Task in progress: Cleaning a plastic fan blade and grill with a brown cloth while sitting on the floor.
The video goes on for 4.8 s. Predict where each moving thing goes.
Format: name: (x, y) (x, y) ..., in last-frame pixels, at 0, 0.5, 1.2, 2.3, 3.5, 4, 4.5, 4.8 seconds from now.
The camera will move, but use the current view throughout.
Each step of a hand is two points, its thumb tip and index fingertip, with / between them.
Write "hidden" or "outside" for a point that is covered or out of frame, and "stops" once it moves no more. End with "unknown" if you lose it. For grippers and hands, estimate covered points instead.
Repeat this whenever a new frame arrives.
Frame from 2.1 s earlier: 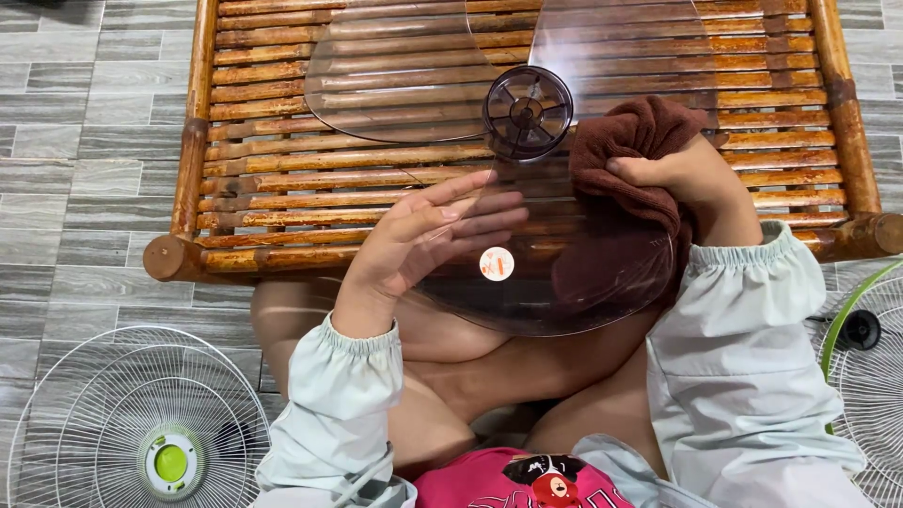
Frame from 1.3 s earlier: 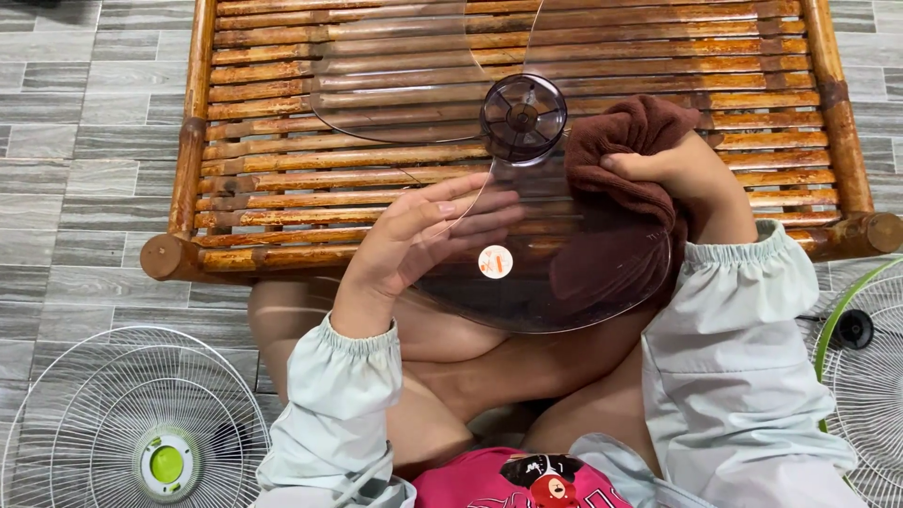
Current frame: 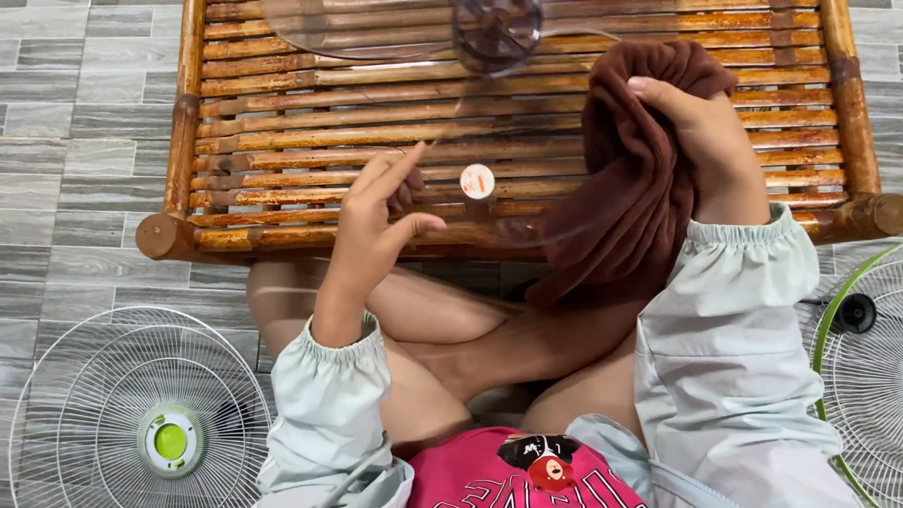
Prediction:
clear plastic fan blade: (497, 34) (479, 5) (508, 4) outside (491, 5) (481, 4) stops
brown cloth: (632, 176) (633, 176) (590, 223) (565, 227) (644, 178) (693, 136) (618, 129) (610, 152)
left hand: (448, 229)/(431, 147) (482, 207)/(448, 132) (513, 197)/(501, 165) (512, 165)/(526, 123) (509, 179)/(525, 145) (517, 203)/(525, 153) (520, 208)/(517, 154) (517, 205)/(503, 168)
right hand: (638, 90)/(627, 78) (611, 83)/(630, 53) (615, 129)/(639, 131) (552, 161)/(576, 152) (646, 66)/(667, 77) (754, 38)/outside (554, 120)/(569, 53) (567, 158)/(544, 115)

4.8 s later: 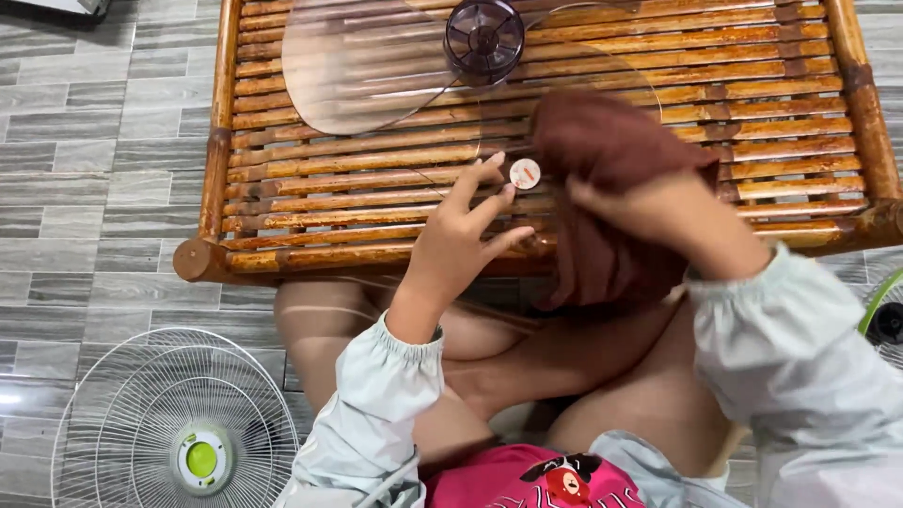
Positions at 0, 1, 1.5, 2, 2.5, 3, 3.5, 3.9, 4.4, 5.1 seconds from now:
brown cloth: (614, 176) (566, 207) (585, 209) (586, 187) (578, 208) (562, 214) (567, 210) (578, 198) (568, 208) (577, 200)
left hand: (526, 230)/(510, 194) (523, 238)/(509, 223) (524, 237)/(516, 218) (520, 240)/(517, 219) (515, 235)/(515, 221) (506, 238)/(506, 228) (499, 239)/(501, 228) (500, 242)/(509, 226) (499, 241)/(504, 231) (504, 241)/(512, 228)
right hand: (573, 183)/(547, 144) (488, 177)/(524, 163) (529, 154)/(524, 121) (512, 138)/(553, 99) (497, 167)/(527, 143) (483, 178)/(510, 168) (515, 158)/(518, 148) (521, 150)/(552, 162) (515, 168)/(545, 180) (545, 138)/(563, 135)

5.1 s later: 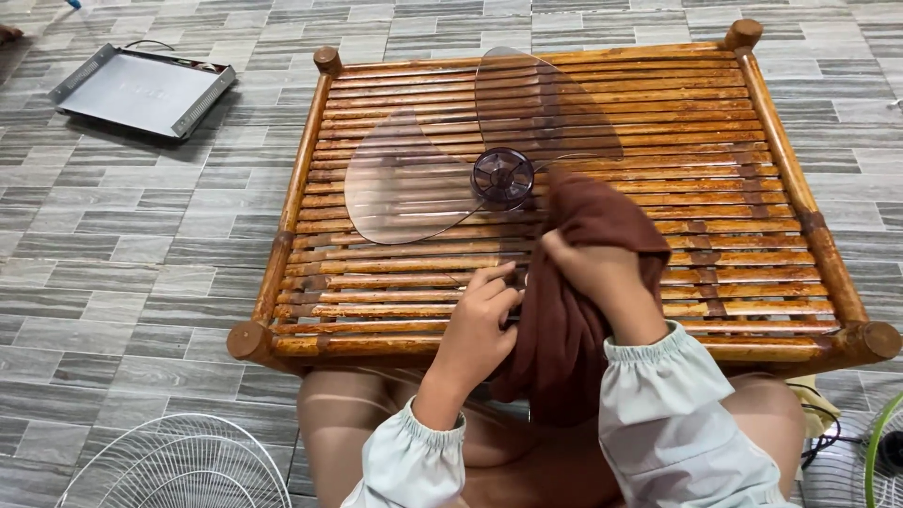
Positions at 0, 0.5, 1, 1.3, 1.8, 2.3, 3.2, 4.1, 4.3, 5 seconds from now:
brown cloth: (571, 296) (579, 309) (574, 297) (575, 301) (562, 311) (556, 308) (530, 316) (599, 280) (581, 266) (569, 312)
left hand: (511, 325)/(518, 314) (523, 326)/(517, 305) (521, 308)/(520, 306) (518, 302)/(516, 310) (510, 299)/(512, 309) (401, 241)/(405, 209) (399, 233)/(413, 218) (412, 235)/(418, 224) stops
right hand: (545, 245)/(559, 244) (529, 312)/(556, 311) (526, 297)/(559, 297) (531, 268)/(532, 244) (502, 268)/(540, 285) (507, 282)/(535, 279) (502, 336)/(502, 311) (569, 209)/(599, 203) (517, 213)/(550, 226) (516, 355)/(528, 308)

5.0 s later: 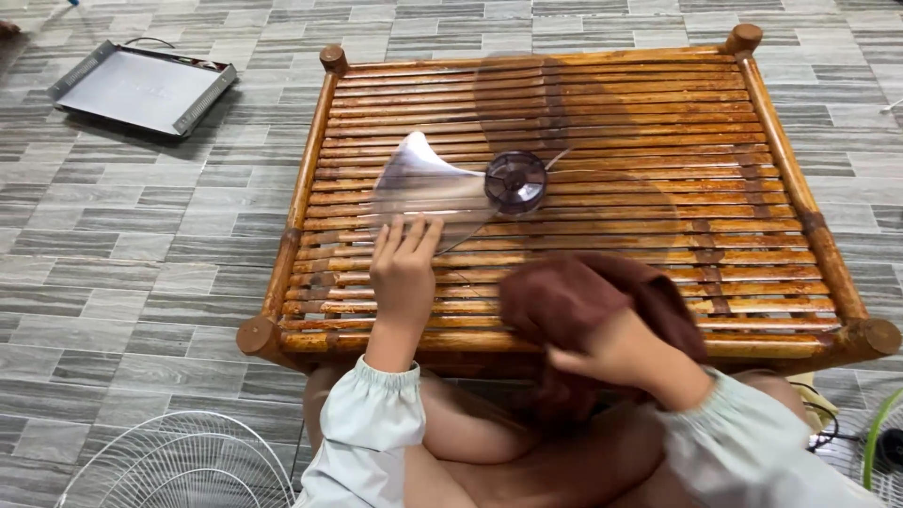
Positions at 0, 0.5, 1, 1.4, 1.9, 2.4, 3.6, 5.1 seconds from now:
clear plastic fan blade: (515, 183) (521, 187) (524, 187) (518, 177) (494, 164) (499, 169) (516, 183) (515, 224)
brown cloth: (586, 313) (589, 306) (589, 339) (627, 310) (557, 261) (597, 287) (615, 299) (793, 358)
left hand: (426, 236)/(439, 220) (433, 243)/(447, 224) (429, 238)/(446, 220) (434, 242)/(446, 218) (421, 239)/(436, 216) (419, 238)/(435, 218) (424, 247)/(440, 222) (522, 248)/(515, 226)
right hand: (533, 355)/(544, 309) (518, 318)/(528, 288) (555, 362)/(568, 318) (595, 279)/(611, 251) (505, 203)/(530, 225) (573, 253)/(597, 246) (665, 225)/(664, 216) outside

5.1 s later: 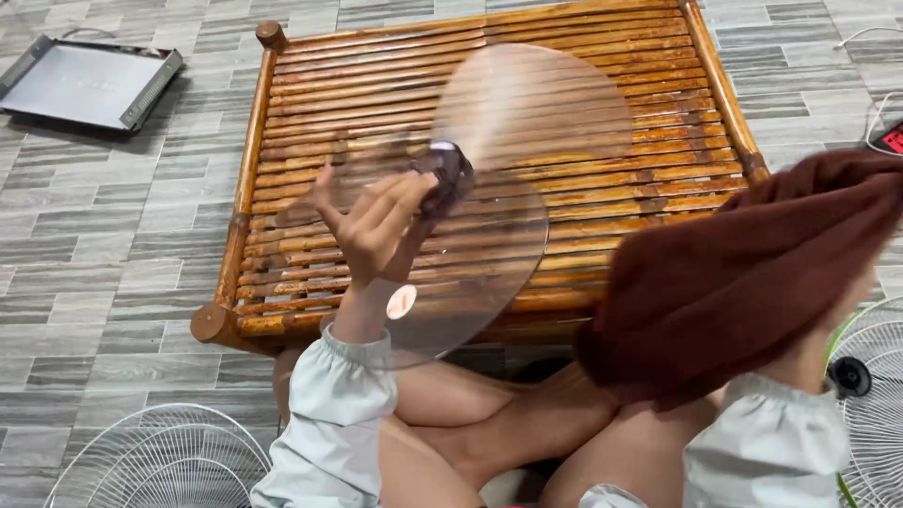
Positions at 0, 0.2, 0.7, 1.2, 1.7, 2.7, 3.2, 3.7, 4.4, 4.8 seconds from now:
clear plastic fan blade: (440, 179) (470, 194) (472, 178) (477, 139) (457, 137) (473, 163) (468, 160) stops
brown cloth: (727, 282) (693, 259) (651, 277) (613, 271) (632, 284) (592, 231) (588, 242) (589, 242) (588, 254) (593, 245)
left hand: (449, 202)/(441, 181) (476, 219)/(472, 199) (452, 205)/(406, 152) (301, 214)/(355, 187) (363, 232)/(347, 194) (370, 237)/(355, 219) (373, 241)/(354, 205) (374, 242)/(354, 208) (370, 241)/(353, 226) (372, 240)/(356, 223)
right hand: (834, 202)/(837, 163) (781, 164)/(747, 145) (668, 189)/(667, 159) (632, 200)/(642, 186) (685, 214)/(695, 204) (522, 209)/(568, 204) (523, 233)/(556, 223) (530, 224)/(557, 214) (516, 247)/(547, 234) (538, 222)/(563, 205)

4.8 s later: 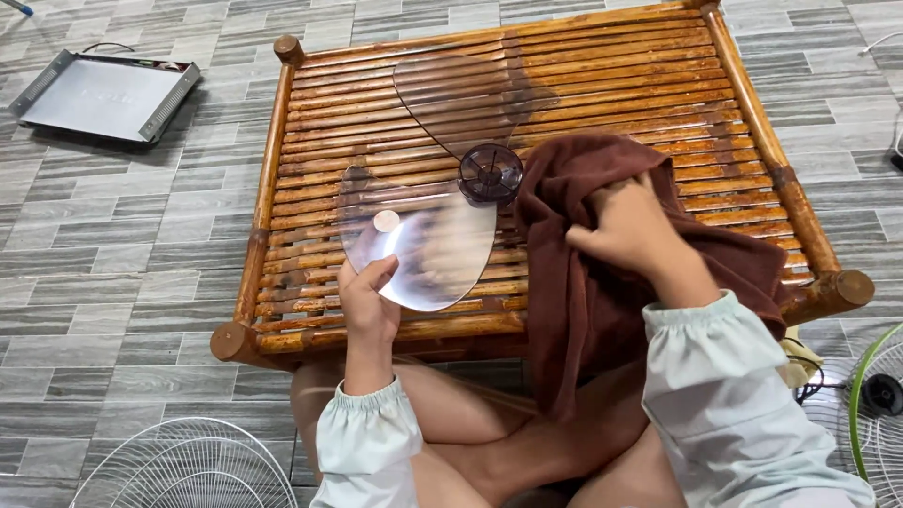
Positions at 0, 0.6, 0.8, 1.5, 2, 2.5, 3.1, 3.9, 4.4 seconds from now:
brown cloth: (621, 265) (615, 262) (608, 255) (606, 257) (602, 269) (602, 268) (602, 262) (598, 241) (591, 240)
left hand: (393, 259)/(377, 241) (394, 257)/(379, 227) (394, 258)/(373, 223) (393, 261)/(372, 220) (392, 262)/(369, 222) (392, 260)/(368, 223) (392, 261)/(371, 217) (387, 263)/(364, 224) (394, 265)/(371, 225)
right hand: (563, 241)/(589, 223) (543, 236)/(573, 220) (526, 259)/(551, 231) (535, 235)/(561, 217) (536, 256)/(559, 238) (528, 274)/(558, 257) (518, 248)/(554, 225) (517, 226)/(537, 192) (504, 196)/(546, 188)

